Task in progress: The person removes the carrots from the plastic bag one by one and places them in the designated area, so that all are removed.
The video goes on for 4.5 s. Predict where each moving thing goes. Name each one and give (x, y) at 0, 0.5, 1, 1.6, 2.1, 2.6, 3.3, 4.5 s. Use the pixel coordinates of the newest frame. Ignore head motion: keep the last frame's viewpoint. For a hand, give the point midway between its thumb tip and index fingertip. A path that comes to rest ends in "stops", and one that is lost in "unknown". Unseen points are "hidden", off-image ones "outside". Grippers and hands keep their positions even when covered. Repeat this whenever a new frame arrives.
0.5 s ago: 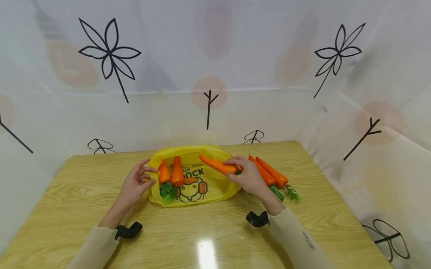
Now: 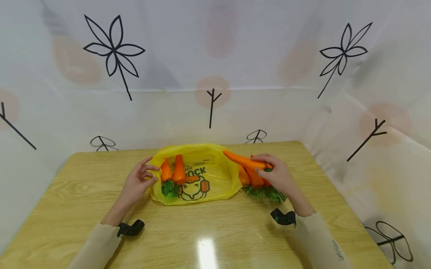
slender orange carrot with thin green stalks: (246, 161) (273, 163) (285, 169) stops
right hand: (259, 165) (286, 166) (297, 171) (296, 172) (296, 169) (263, 171) (213, 173) (181, 174)

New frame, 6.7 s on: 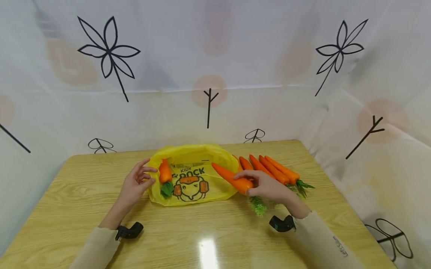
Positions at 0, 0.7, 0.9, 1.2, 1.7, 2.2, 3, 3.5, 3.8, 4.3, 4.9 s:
thick orange carrot with feathery leaves: (234, 179) (284, 170) (291, 168) (299, 166) (297, 167) stops
right hand: (245, 187) (294, 178) (301, 176) (308, 173) (306, 172) (307, 174) (299, 165) (266, 173) (249, 175) (218, 175) (188, 177)

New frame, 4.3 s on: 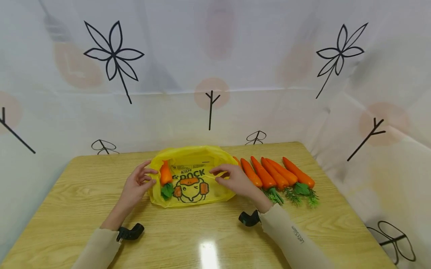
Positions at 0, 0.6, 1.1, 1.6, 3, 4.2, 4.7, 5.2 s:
orange carrot with broad green leaves: (166, 173) (166, 173) (166, 173) (165, 173) (175, 172) (229, 173) (273, 169) (309, 164)
right hand: (218, 176) (189, 178) (176, 178) (168, 183) (182, 178) (243, 179) (289, 174) (324, 168)

